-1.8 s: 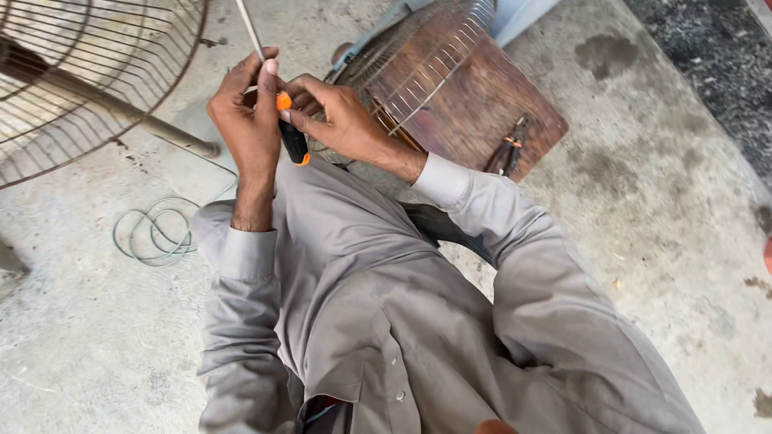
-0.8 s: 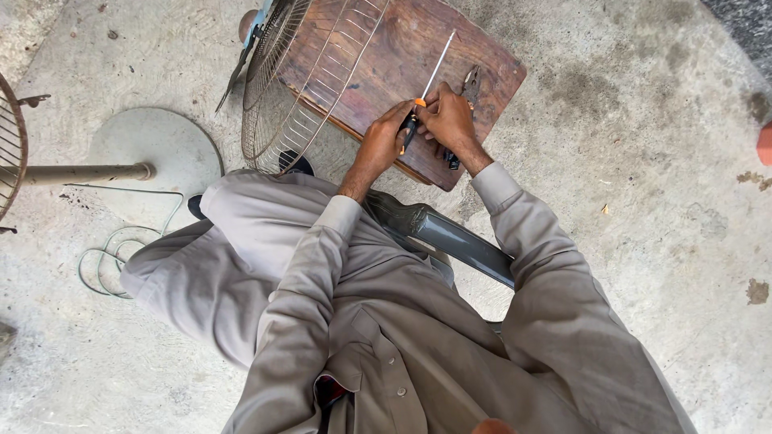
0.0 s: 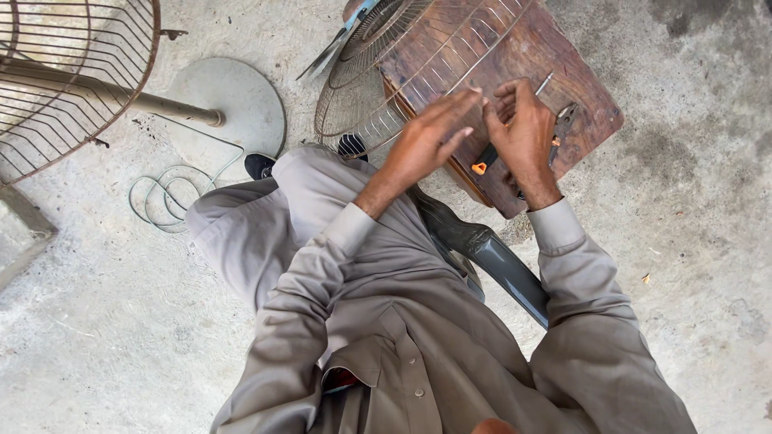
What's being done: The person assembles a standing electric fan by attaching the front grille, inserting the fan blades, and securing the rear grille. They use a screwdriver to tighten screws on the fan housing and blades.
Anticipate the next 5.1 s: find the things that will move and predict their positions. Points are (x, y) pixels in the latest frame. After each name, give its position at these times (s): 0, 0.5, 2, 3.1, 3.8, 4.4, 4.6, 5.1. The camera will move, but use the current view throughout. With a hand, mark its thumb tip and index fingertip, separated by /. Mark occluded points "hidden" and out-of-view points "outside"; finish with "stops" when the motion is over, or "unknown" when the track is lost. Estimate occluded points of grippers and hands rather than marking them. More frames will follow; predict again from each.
blue-grey three-blade fan propeller: (359, 14) (362, 21) outside (281, 44) (132, 141) (72, 154) (74, 156) (89, 153)
left hand: (469, 135)/(474, 95) (349, 74)/(323, 32) (303, 21)/(296, 11) (63, 413)/(130, 282) (112, 207)/(28, 156) (96, 222)/outside (82, 211)/outside (88, 203)/outside
right hand: (487, 105)/(501, 93) (377, 51)/(371, 4) (366, 32)/(378, 9) (275, 101)/(277, 93) (122, 217)/(105, 193) (40, 213)/outside (38, 210)/outside outside

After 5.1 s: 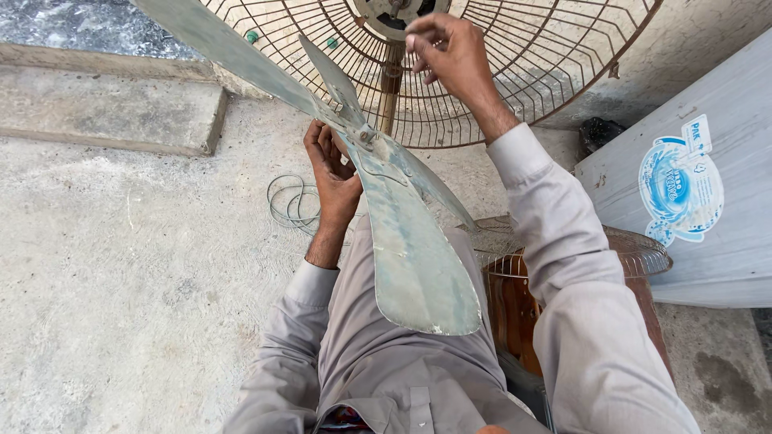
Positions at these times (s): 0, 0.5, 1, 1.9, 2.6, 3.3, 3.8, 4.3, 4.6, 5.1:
blue-grey three-blade fan propeller: (359, 139) (348, 137) (342, 122) (342, 117) (344, 116) (346, 110) (346, 94) (351, 95) (359, 86) (372, 71)
left hand: (379, 160)/(322, 116) (368, 161)/(309, 119) (368, 151)/(306, 108) (373, 144)/(312, 102) (375, 143)/(314, 101) (381, 131)/(316, 96) (381, 116)/(315, 85) (383, 117)/(317, 91) (377, 107)/(309, 78) (366, 80)/(299, 15)
right hand: (410, 41)/(410, 29) (392, 15)/(391, 0) (390, 15)/(391, 1) (393, 24)/(398, 6) (391, 23)/(399, 8) (391, 31)/(385, 3) (433, 121)/(412, 103) (373, 113)/(384, 82) (386, 106)/(395, 91) (398, 88)/(404, 77)

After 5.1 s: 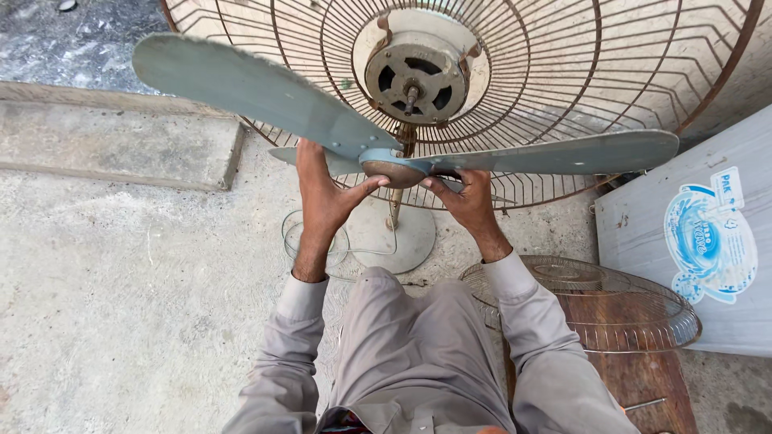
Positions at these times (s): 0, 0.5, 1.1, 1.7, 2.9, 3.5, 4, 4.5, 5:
blue-grey three-blade fan propeller: (393, 165) (400, 143) (378, 99) (398, 98) (411, 97) (415, 87) (415, 88) (425, 104) (438, 114)
left hand: (387, 177)/(315, 115) (387, 152)/(360, 112) (347, 75)/(336, 74) (370, 84)/(356, 81) (380, 78)/(367, 81) (382, 71)/(368, 72) (386, 74)/(372, 74) (397, 84)/(383, 83) (408, 96)/(396, 86)
right hand: (421, 179)/(428, 165) (419, 162)/(434, 139) (443, 123)/(428, 107) (455, 67)/(450, 85) (437, 138)/(460, 94) (459, 91)/(442, 109) (452, 90)/(439, 105) (460, 161)/(466, 116) (446, 147)/(472, 126)

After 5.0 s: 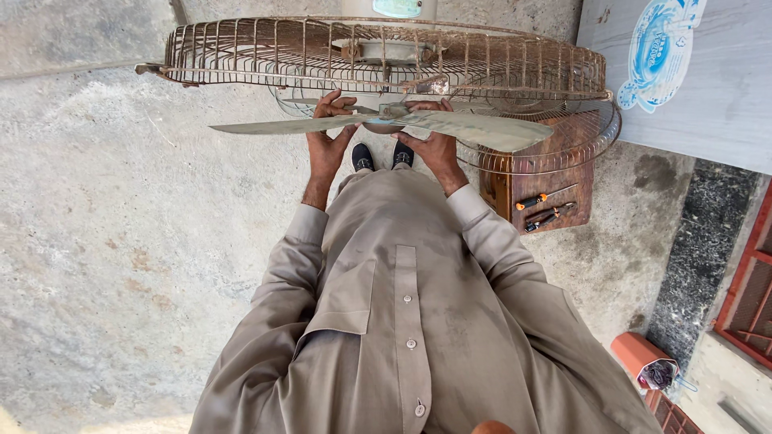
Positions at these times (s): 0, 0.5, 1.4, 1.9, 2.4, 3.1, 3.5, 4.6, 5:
right hand: (395, 137)/(411, 115) (394, 132)/(414, 108) (395, 132)/(419, 111) (393, 133)/(414, 112) (393, 132)/(415, 109) (395, 135)/(419, 113) (396, 135)/(418, 117) (401, 132)/(420, 109) (413, 137)/(438, 99)

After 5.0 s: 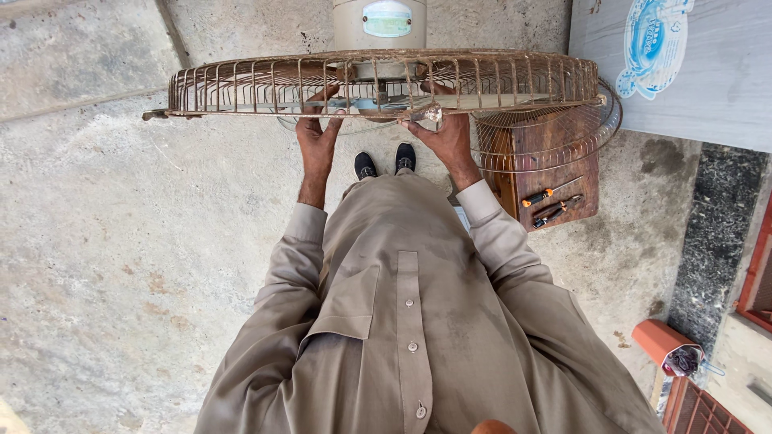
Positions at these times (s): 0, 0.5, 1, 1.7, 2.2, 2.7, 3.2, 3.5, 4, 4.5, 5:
screwdriver with black and orange handle: (550, 192) (550, 192) (550, 192) (550, 192) (550, 220) (574, 315) (372, 262) (313, 204) (334, 153) (336, 146) (337, 140)
blue-grey three-blade fan propeller: (381, 106) (404, 173) (404, 173) (404, 173) (404, 173) (404, 173) (404, 173) (331, 123) (341, 118) stops
left hand: (343, 115)/(332, 95) (400, 163)/(393, 139) (478, 201)/(504, 175) (504, 222)/(536, 203) (500, 224)/(530, 202) (501, 252)/(533, 245) (385, 174)/(395, 153) (315, 130)/(316, 103) (307, 128)/(313, 111) (308, 123)/(316, 102) (310, 124)/(317, 102)
right hand: (403, 126)/(427, 85) (436, 160)/(465, 126) (491, 201)/(530, 192) (508, 207)/(531, 209) (507, 214)/(522, 220) (537, 305)/(553, 286) (413, 237)/(432, 223) (373, 194)/(379, 171) (375, 156)/(395, 133) (372, 150)/(391, 117) (377, 149)/(395, 113)

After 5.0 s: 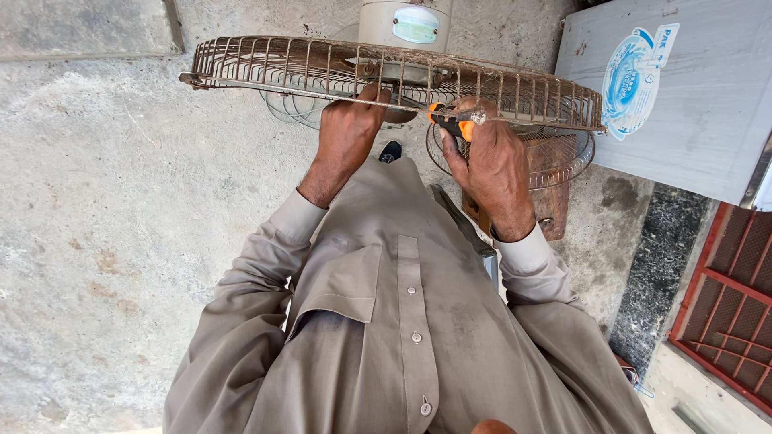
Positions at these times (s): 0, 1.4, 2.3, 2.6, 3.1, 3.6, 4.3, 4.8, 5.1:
screwdriver with black and orange handle: (435, 112) (428, 97) (439, 95) (433, 99) (435, 100) (433, 98) (430, 94) (432, 100) (437, 88)
right hand: (445, 135)/(471, 104) (425, 116)/(461, 82) (435, 116)/(467, 82) (438, 126)/(441, 95) (432, 139)/(437, 96) (431, 133)/(435, 98) (424, 123)/(438, 91) (435, 137)/(444, 110) (421, 134)/(456, 71)

